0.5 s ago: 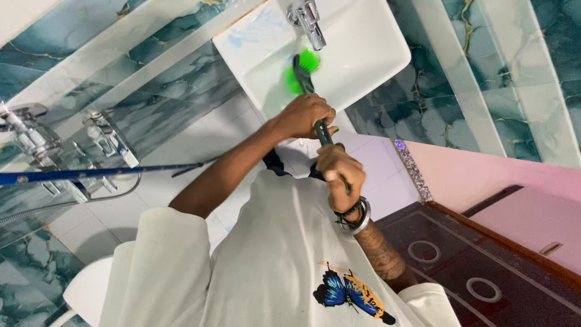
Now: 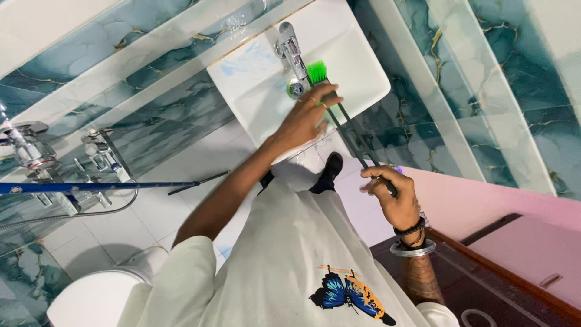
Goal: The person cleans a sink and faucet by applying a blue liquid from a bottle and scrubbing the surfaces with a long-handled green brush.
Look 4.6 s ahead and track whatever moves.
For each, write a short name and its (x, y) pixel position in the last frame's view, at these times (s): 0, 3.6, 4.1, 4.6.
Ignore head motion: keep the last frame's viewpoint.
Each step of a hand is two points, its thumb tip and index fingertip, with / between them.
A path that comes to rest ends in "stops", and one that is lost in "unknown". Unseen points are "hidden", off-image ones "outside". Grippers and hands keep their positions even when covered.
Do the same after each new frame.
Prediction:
long-handled green brush: (343, 123) (310, 117) (297, 132) (328, 128)
left hand: (319, 119)/(335, 97) (296, 31)/(295, 27) unknown
right hand: (376, 184)/(365, 173) (309, 170)/(324, 149) (308, 188)/(322, 162) (353, 174)/(358, 149)

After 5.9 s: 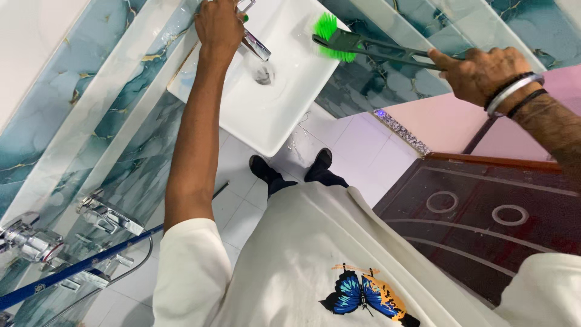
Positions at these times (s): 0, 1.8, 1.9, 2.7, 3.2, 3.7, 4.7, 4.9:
long-handled green brush: (386, 51) (323, 132) (320, 142) (308, 98) (318, 73) (319, 27) (308, 132) (287, 96)
left hand: (240, 15)/(236, 4) (240, 18)/(236, 17) (241, 18)/(234, 16) (244, 20)/(237, 3) (215, 59)/(203, 39) (213, 73)/(207, 51) (204, 129)/(195, 114) (201, 136)/(193, 120)
right hand: (438, 79)/(430, 51) (366, 177)/(365, 148) (368, 185)/(365, 157) (355, 129)/(348, 102) (347, 127)/(350, 100) (346, 83)/(348, 54) (361, 174)/(356, 147) (332, 141)/(327, 114)

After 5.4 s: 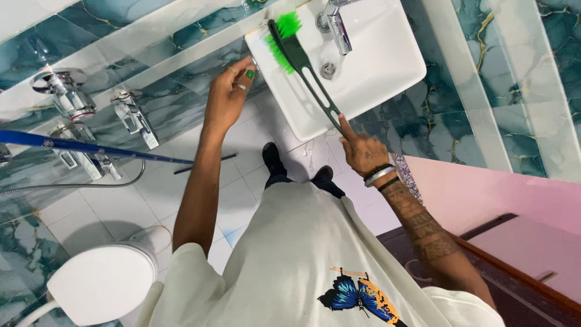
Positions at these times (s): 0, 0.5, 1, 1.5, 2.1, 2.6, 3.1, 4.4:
long-handled green brush: (311, 83) (331, 92) (361, 97) (307, 85) (303, 80) (356, 92) (353, 107) (333, 85)
left hand: (250, 74)/(249, 57) (268, 104)/(264, 88) (287, 107)/(287, 93) (225, 115)/(228, 104) (230, 84)/(237, 68) (260, 81)/(266, 71) (352, 135)/(351, 144) (347, 114)/(342, 117)
right hand: (344, 142)/(344, 115) (364, 139)/(363, 113) (380, 142)/(384, 123) (332, 145)/(337, 120) (337, 140)/(342, 113) (374, 142)/(381, 122) (362, 160)/(358, 148) (348, 141)/(338, 155)

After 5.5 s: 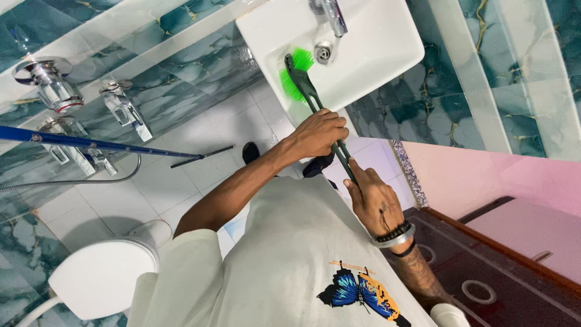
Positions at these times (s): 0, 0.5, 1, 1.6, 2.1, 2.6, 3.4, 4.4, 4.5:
long-handled green brush: (319, 111) (307, 111) (339, 98) (319, 98) (327, 88) (312, 89) (333, 79) (353, 87) (345, 76)
left hand: (331, 144)/(339, 140) (333, 148)/(334, 142) (359, 120)/(349, 117) (329, 125)/(322, 120) (329, 113)/(330, 108) (318, 113)/(323, 105) (337, 115)/(327, 110) (356, 122)/(348, 118) (350, 118)/(343, 115)
right hand: (346, 186)/(353, 161) (345, 182)/(347, 161) (361, 161)/(366, 137) (297, 154)/(310, 162) (288, 143)/(306, 154) (291, 148)/(310, 156) (318, 136)/(327, 145) (333, 146)/(340, 152) (332, 143)/(337, 147)

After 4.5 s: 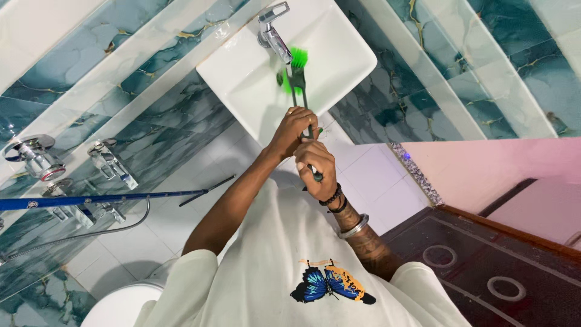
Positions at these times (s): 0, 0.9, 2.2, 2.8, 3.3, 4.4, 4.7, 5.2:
long-handled green brush: (301, 104) (319, 74) (310, 113) (308, 106) (331, 116) (368, 87) (304, 138) (335, 88)
chrome faucet lever: (273, 12) (273, 12) (273, 12) (272, 12) (300, 5) stops
left hand: (320, 138)/(312, 137) (345, 109)/(341, 109) (292, 82)/(303, 64) (273, 17)/(266, 5) (312, 152)/(320, 136) (293, 207)/(295, 197) (293, 204)/(296, 194) (273, 186)/(276, 177)
right hand: (297, 167)/(304, 170) (349, 149)/(349, 126) (324, 166)/(330, 142) (326, 154)/(327, 124) (339, 160)/(355, 148) (374, 128)/(384, 112) (328, 175)/(333, 156) (351, 116)/(362, 114)

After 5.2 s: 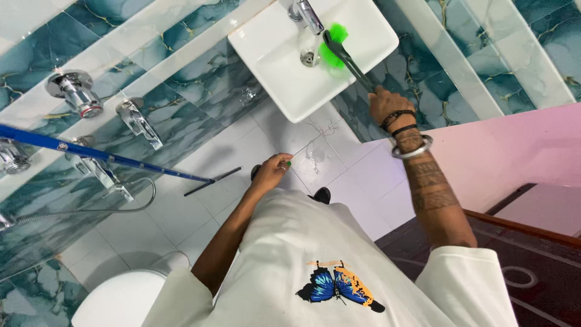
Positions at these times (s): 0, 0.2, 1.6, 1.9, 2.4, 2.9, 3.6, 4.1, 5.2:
long-handled green brush: (356, 71) (334, 87) (335, 100) (356, 71) (344, 84) (377, 83) (415, 55) (339, 92) (350, 87)
left hand: (287, 165)/(290, 157) (279, 162)/(281, 155) (268, 148)/(271, 143) (261, 155)/(263, 151) (263, 152)/(266, 146) (265, 145)/(268, 141) (264, 150)/(266, 146) (267, 155)/(271, 147) (277, 181)/(278, 174)
right hand: (370, 98)/(379, 98) (345, 124)/(357, 110) (346, 132)/(359, 118) (361, 107)/(374, 92) (344, 125)/(359, 106) (392, 121)/(405, 99) (425, 87)/(441, 87) (364, 119)/(378, 116) (385, 81)/(400, 74)

